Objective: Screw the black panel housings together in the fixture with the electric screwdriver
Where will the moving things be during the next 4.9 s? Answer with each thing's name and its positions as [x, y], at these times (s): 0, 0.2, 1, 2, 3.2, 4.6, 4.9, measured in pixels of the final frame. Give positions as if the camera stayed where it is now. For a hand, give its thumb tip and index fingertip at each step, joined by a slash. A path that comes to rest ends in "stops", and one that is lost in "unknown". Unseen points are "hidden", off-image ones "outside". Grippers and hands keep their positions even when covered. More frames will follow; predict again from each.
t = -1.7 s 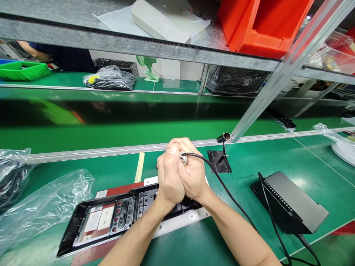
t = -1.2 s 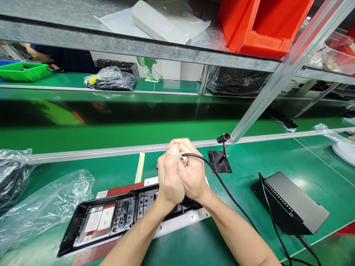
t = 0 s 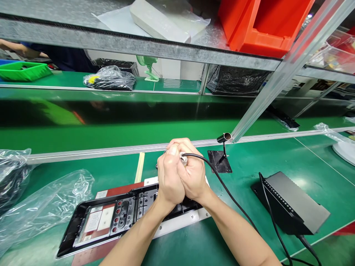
yellow corded electric screwdriver: [182, 163] [182, 163] [182, 163] [184, 168] [172, 178] [173, 182] [173, 182]
left hand: [173, 147]/[179, 165] [173, 146]/[180, 165] [173, 147]/[180, 165] [175, 144]/[181, 163] [128, 196]/[123, 198] stops
right hand: [171, 154]/[167, 160] [172, 154]/[168, 159] [172, 153]/[167, 159] [176, 152]/[169, 156] [175, 153]/[182, 171] [179, 157]/[184, 177] [178, 157]/[184, 177]

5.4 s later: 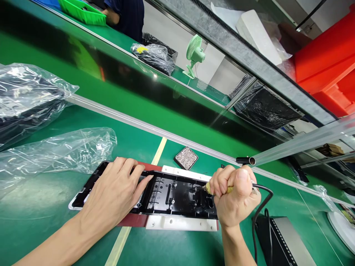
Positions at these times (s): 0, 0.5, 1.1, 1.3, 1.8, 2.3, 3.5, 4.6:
yellow corded electric screwdriver: [221, 188] [221, 188] [222, 189] [222, 189] [223, 188] [223, 189] [252, 192] [198, 200]
right hand: [240, 168]/[234, 189] [240, 168]/[234, 189] [241, 168]/[235, 191] [241, 169]/[235, 190] [242, 169]/[236, 190] [241, 169]/[236, 190] [284, 175]/[275, 194] [219, 172]/[210, 196]

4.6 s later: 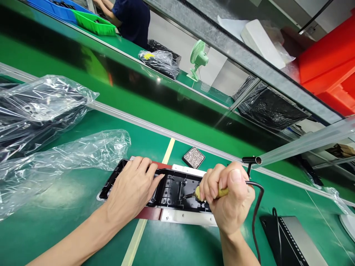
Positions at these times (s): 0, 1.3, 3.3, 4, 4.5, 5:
yellow corded electric screwdriver: [213, 191] [222, 185] [217, 185] [221, 187] stops
left hand: [162, 175]/[154, 173] [230, 162]/[224, 181] unknown
right hand: [231, 167]/[223, 188] [214, 169]/[201, 171] [207, 174]/[202, 168] stops

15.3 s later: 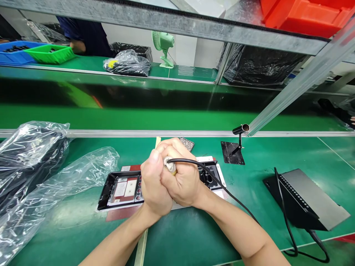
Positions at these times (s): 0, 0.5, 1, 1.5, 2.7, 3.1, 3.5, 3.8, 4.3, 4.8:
yellow corded electric screwdriver: [171, 167] [171, 167] [171, 167] [171, 167] [171, 168] [172, 168] [172, 168] [172, 168] [174, 171] [167, 176]
right hand: [156, 164]/[157, 166] [158, 164]/[156, 167] [154, 166]/[156, 167] [157, 164]/[156, 165] [154, 167]/[154, 167] [155, 167]/[157, 169] [155, 166]/[158, 171] [155, 167]/[160, 171] [162, 164]/[155, 162] [165, 159]/[166, 178]

